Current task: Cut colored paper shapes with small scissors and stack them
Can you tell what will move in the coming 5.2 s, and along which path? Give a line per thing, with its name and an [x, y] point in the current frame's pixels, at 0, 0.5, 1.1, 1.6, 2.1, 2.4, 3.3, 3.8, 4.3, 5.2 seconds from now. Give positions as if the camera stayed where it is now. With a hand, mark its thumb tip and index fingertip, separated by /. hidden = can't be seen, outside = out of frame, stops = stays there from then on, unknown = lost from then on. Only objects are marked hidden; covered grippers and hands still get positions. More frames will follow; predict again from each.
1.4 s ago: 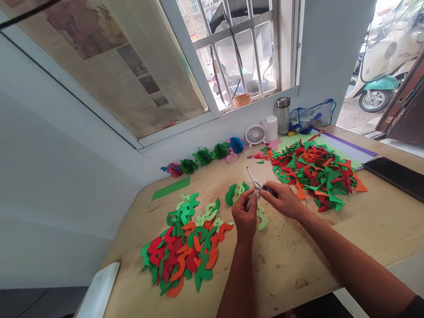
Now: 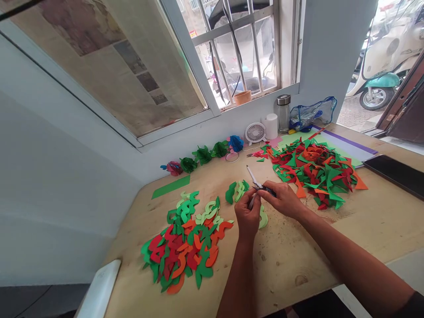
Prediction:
small scissors: [262, 188] [265, 186] [273, 179] [266, 185] [259, 195] [259, 198] [259, 199] [259, 199] [259, 198] [263, 191]
left hand: [261, 195]/[260, 190] [260, 195]/[258, 190] [265, 184]/[268, 180] [248, 191]/[248, 186] [250, 196]/[251, 189] [250, 197]/[252, 192] [250, 199]/[253, 194] [249, 200]/[254, 197] [250, 200]/[254, 197] [249, 195]/[248, 197]
right hand: [258, 192]/[268, 198] [260, 189]/[269, 196] [267, 182]/[273, 186] [262, 188]/[269, 190] [256, 198]/[262, 196] [256, 200]/[261, 197] [256, 202]/[261, 199] [257, 202]/[261, 199] [257, 202]/[261, 199] [261, 195]/[267, 194]

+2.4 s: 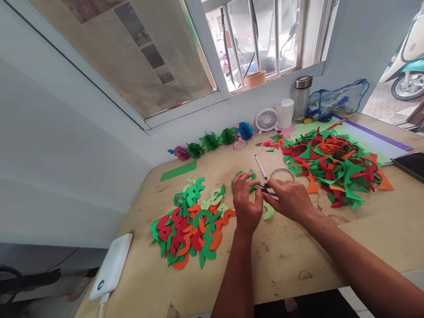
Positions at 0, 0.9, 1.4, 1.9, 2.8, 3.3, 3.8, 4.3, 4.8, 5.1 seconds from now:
small scissors: [267, 190] [266, 192] [267, 191] [267, 191] [271, 183] [279, 182] [286, 193] hidden hidden hidden
small piece of white tape: hidden hidden hidden hidden hidden [255, 184] [256, 184] [264, 185] stops
right hand: [264, 192]/[269, 189] [263, 194]/[269, 191] [264, 194]/[269, 191] [264, 194]/[269, 192] [269, 187]/[275, 187] [281, 184]/[285, 186] [276, 179]/[277, 184] [265, 186]/[266, 196] [266, 189]/[269, 195] [265, 188]/[270, 194]

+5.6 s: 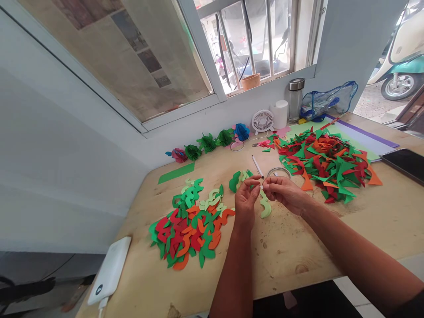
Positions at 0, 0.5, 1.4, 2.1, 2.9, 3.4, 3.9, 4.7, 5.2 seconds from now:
left hand: [259, 187]/[259, 186] [261, 189]/[261, 190] [261, 188]/[261, 189] [256, 186]/[256, 186] [258, 187]/[260, 188] [258, 187]/[259, 188] [254, 186]/[254, 185] [270, 197]/[261, 186] [266, 200]/[262, 188]
right hand: [262, 187]/[266, 190] [261, 187]/[266, 190] [262, 187]/[266, 190] [261, 188]/[257, 188] [262, 184]/[260, 189] [260, 186]/[262, 189] [265, 179]/[266, 181] [269, 179]/[267, 176] [268, 181]/[266, 178]

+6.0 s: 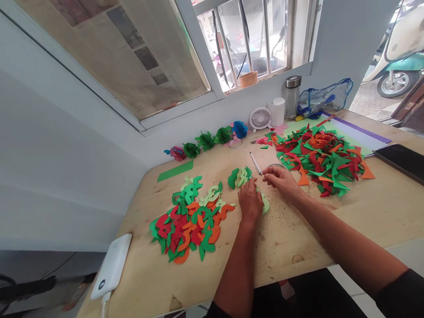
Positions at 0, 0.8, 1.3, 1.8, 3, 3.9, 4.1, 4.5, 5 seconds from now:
light green curved paper cutout: [266, 204] [266, 204] [266, 204] [260, 191] [260, 195] [265, 200] stops
left hand: [258, 194]/[259, 180] [245, 181]/[241, 176] [245, 181]/[241, 175] [246, 181]/[246, 178] [258, 181]/[249, 176] [264, 183]/[255, 175] [264, 184]/[254, 175] [263, 183]/[253, 176] [264, 183]/[259, 183]
right hand: [265, 177]/[263, 175] [264, 190]/[257, 182] [263, 190]/[255, 180] [258, 182]/[257, 171] [259, 178]/[260, 166] [259, 181]/[258, 167] [259, 180]/[258, 167] [257, 182]/[256, 169] [259, 179]/[259, 169]

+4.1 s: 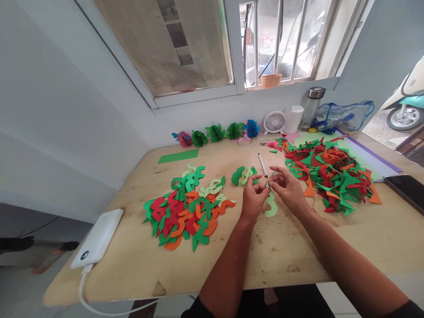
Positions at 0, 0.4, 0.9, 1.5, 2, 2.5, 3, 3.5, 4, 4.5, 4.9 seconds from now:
light green curved paper cutout: [271, 204] [269, 205] [268, 202] [265, 202] [262, 201] stops
left hand: [272, 188]/[263, 177] [272, 187]/[262, 177] [274, 187]/[266, 186] stops
right hand: [268, 182]/[269, 169] [267, 185]/[266, 171] [268, 181]/[269, 172] [271, 182]/[267, 171] [268, 184]/[263, 173] [267, 185]/[261, 175] [268, 184]/[264, 173] [268, 184]/[263, 174] [267, 186]/[261, 177] stops

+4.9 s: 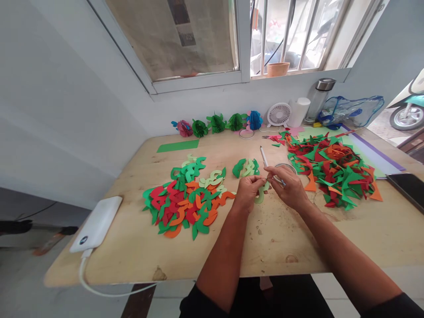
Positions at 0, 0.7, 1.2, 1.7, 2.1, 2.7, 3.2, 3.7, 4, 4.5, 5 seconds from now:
light green curved paper cutout: [262, 192] [262, 192] [263, 190] [265, 188] [268, 188] [266, 181] [268, 178] [269, 181] [269, 188] [268, 190] [270, 191]
right hand: [270, 179]/[262, 169] [270, 179]/[262, 170] [273, 178]/[267, 166] [274, 174]/[272, 162] [274, 174]/[272, 165] stops

